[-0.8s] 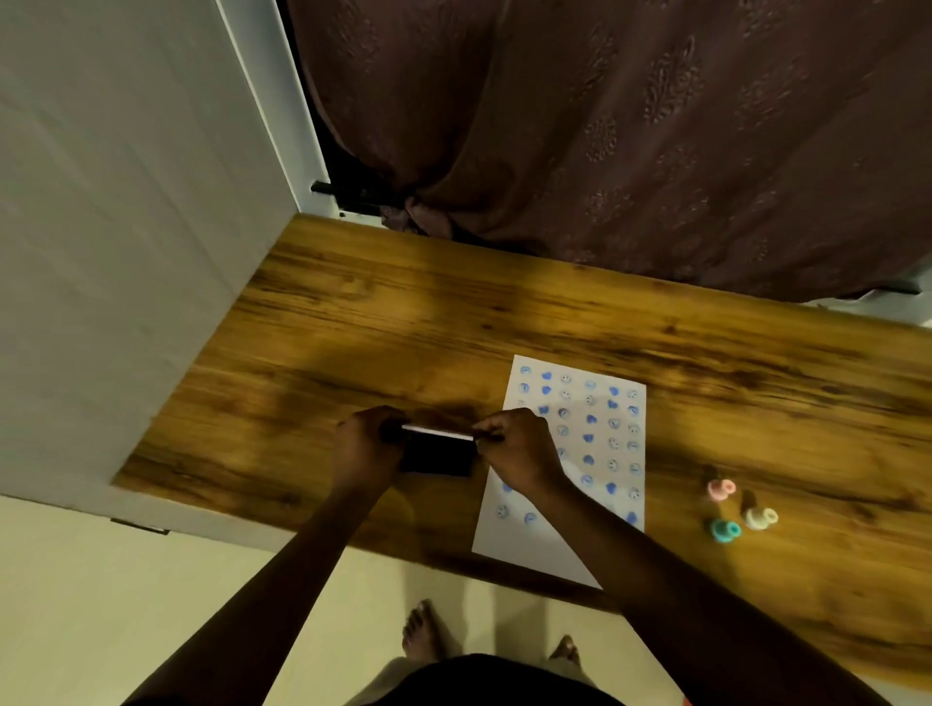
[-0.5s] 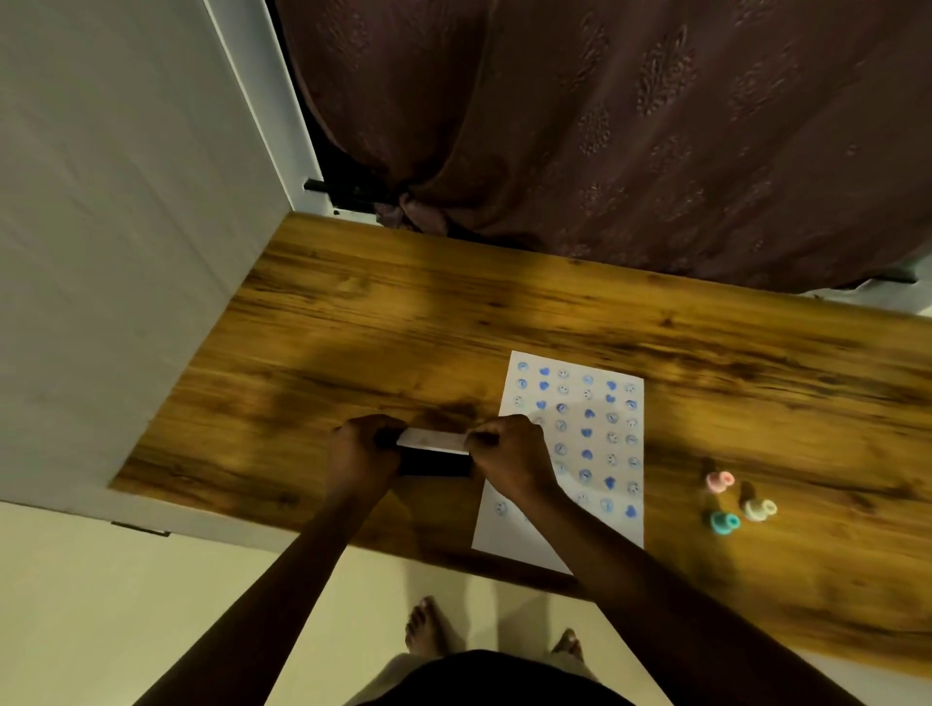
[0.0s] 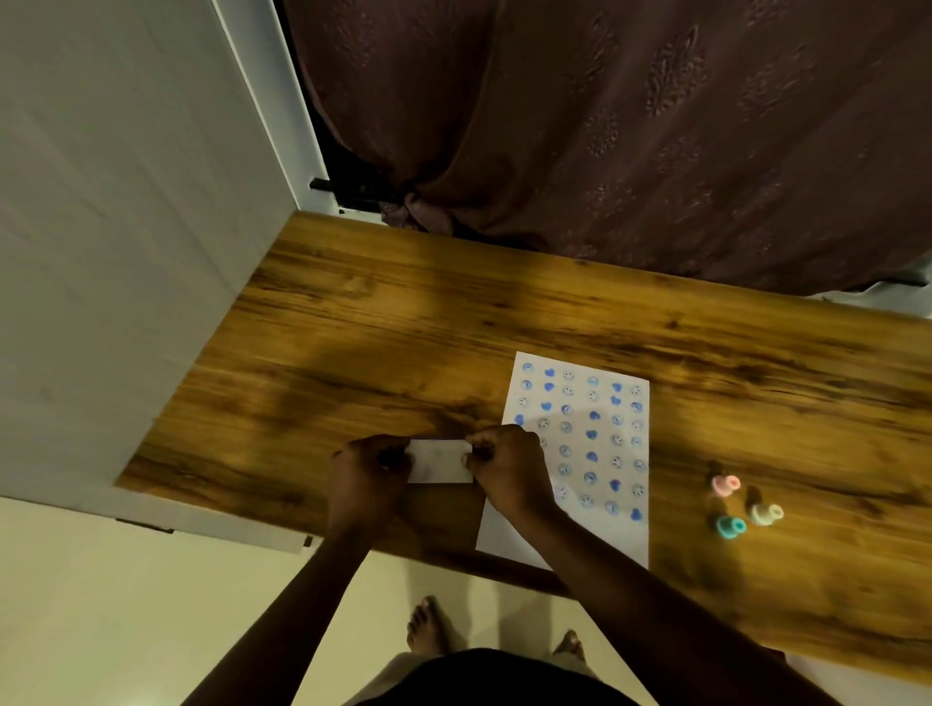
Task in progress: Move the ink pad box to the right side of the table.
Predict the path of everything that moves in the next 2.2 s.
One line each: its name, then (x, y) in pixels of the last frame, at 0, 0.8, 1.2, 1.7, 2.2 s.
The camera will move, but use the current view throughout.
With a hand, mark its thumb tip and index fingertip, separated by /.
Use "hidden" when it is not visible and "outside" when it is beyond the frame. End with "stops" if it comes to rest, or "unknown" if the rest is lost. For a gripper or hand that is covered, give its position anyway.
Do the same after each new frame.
ink pad box with white lid: (438, 461) (523, 459) (682, 556) (767, 599) (760, 594)
left hand: (411, 455)/(406, 450) (491, 460)/(484, 437) (653, 542)/(643, 512) (735, 586)/(743, 578) (730, 582)/(721, 566)
right hand: (464, 451)/(466, 439) (556, 458)/(566, 436) (728, 571)/(738, 563) (807, 610)/(821, 606) (803, 603)/(815, 597)

